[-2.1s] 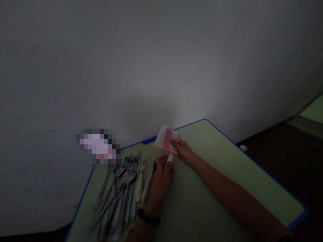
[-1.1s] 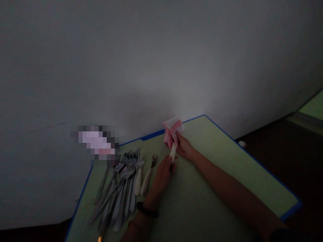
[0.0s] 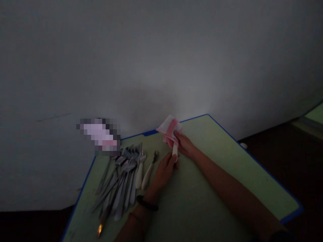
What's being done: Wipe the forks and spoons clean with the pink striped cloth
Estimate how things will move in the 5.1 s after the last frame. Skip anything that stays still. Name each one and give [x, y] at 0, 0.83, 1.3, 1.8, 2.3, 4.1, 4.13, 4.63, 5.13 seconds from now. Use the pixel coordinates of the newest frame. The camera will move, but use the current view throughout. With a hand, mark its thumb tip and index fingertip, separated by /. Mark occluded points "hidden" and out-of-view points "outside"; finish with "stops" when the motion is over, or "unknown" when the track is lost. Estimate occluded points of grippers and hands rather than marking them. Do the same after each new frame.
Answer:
pink striped cloth: [170, 129] [168, 137] [172, 129] [166, 143] [172, 131] [176, 137] [175, 138] [173, 137] [171, 136]
white-handled fork: [175, 148] [174, 151] [174, 146] [170, 142] [176, 149] [162, 143] [162, 143] [164, 142] [168, 145]
left hand: [176, 156]/[179, 161] [174, 156]/[173, 150] [174, 155]/[176, 159] [172, 154]/[176, 164] [176, 157]/[179, 161] [165, 152]/[167, 155] [164, 152]/[167, 155] [164, 155]/[168, 155] [171, 154]/[175, 159]
right hand: [174, 131]/[171, 135] [172, 139]/[171, 136] [176, 131]/[171, 134] [169, 145]/[166, 145] [175, 134]/[173, 134] [174, 134]/[172, 133] [174, 134]/[172, 133] [173, 135]/[175, 133] [177, 132]/[173, 132]

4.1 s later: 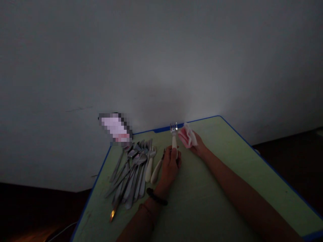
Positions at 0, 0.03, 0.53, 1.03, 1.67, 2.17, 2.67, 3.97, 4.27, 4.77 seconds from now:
pink striped cloth: [187, 136] [186, 136] [184, 135] [182, 134] [183, 136] [185, 133] [180, 135] stops
white-handled fork: [174, 140] [174, 140] [176, 139] [179, 142] [184, 147] [180, 141] hidden [183, 147] [183, 146] [179, 141]
left hand: [176, 149]/[178, 152] [176, 149]/[178, 152] [176, 151]/[180, 152] [182, 151]/[185, 157] [185, 154]/[187, 159] [180, 150]/[185, 154] unknown

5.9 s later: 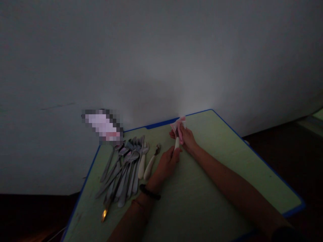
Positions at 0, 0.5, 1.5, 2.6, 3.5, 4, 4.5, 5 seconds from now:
pink striped cloth: [179, 128] [174, 130] [181, 126] [172, 129] [177, 128] [173, 132] [171, 135] [175, 134]
white-handled fork: [177, 141] [175, 141] [177, 137] [176, 138] [172, 134] stops
left hand: [179, 149]/[182, 152] [176, 147]/[181, 149] [174, 146]/[176, 143] [180, 151]/[179, 149] [177, 146]/[178, 150] [177, 147]/[178, 150] [177, 147]/[178, 152] [173, 144]/[176, 150]
right hand: [180, 124]/[174, 129] [175, 129]/[172, 134] [182, 123]/[179, 125] [176, 128]/[174, 129] [181, 124]/[174, 127] [178, 126]/[171, 129] [173, 132]/[171, 135] [175, 130]/[173, 135]

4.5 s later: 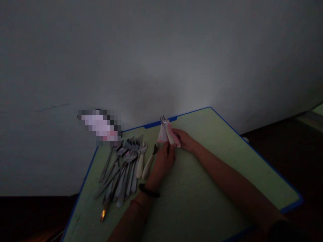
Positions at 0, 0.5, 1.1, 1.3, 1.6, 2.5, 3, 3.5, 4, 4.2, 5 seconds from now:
pink striped cloth: [169, 134] [173, 133] [163, 141] [164, 141] [169, 137] [164, 141] [172, 130] [174, 132] [164, 133] [165, 135] [171, 138]
white-handled fork: [168, 133] [170, 132] hidden hidden hidden [158, 136] [153, 132] [158, 131] [157, 133] [158, 133] [162, 136]
left hand: [175, 146]/[176, 151] [171, 143]/[173, 149] [150, 129]/[149, 140] [149, 137]/[149, 149] [152, 136]/[152, 149] [150, 135]/[150, 147] [140, 129]/[142, 141] [142, 144]/[142, 125] [151, 142]/[152, 126] [149, 142]/[151, 126] [155, 143]/[156, 127]
right hand: [171, 131]/[168, 134] [172, 129]/[170, 134] [150, 140]/[156, 143] [152, 145]/[163, 144] [160, 142]/[170, 141] [160, 147]/[168, 144] [171, 136]/[172, 133] [172, 137]/[176, 138] [157, 138]/[159, 138] [158, 138]/[160, 138] [162, 141]/[164, 142]

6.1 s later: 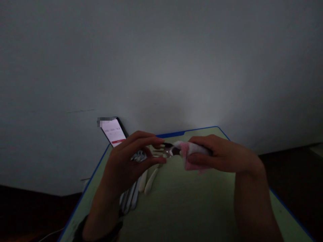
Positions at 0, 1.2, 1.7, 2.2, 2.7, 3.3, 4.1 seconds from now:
pink striped cloth: [192, 155] [183, 154] [191, 153] [184, 155] [187, 155] [185, 156] [183, 156]
left hand: [163, 159]/[162, 143] [169, 161]/[169, 144] [155, 156]/[155, 140] [171, 163]/[171, 146] [163, 159]/[163, 145] [168, 164]/[168, 150] [171, 164]/[168, 150]
right hand: [191, 162]/[190, 159] [178, 159]/[179, 158] [189, 161]/[190, 156] [178, 159]/[182, 158] [183, 160]/[184, 157] [181, 161]/[183, 158] [176, 163]/[179, 159]

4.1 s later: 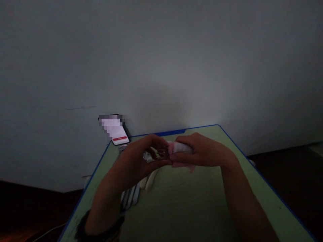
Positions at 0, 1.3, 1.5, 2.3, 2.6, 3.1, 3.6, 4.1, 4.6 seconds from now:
pink striped cloth: [181, 154] [180, 153] [187, 151] [185, 150] [183, 154] [197, 162] [196, 159] [198, 165] [197, 159]
white-handled fork: [177, 152] [176, 151] [175, 150] [180, 147] [179, 149] [182, 149] [186, 157] [187, 149] [182, 152]
left hand: [169, 162]/[167, 148] [168, 161]/[164, 147] [163, 160]/[159, 144] [177, 153]/[174, 142] [174, 154]/[173, 144] [173, 149]/[172, 141] [180, 154]/[180, 146] [188, 152]/[186, 153] [188, 154]/[188, 156]
right hand: [173, 161]/[177, 157] [177, 159]/[178, 158] [182, 156]/[182, 153] [178, 150]/[182, 155] [179, 156]/[179, 158] [196, 154]/[191, 159] [200, 152]/[189, 155] [199, 155]/[193, 164] [200, 152]/[193, 157]

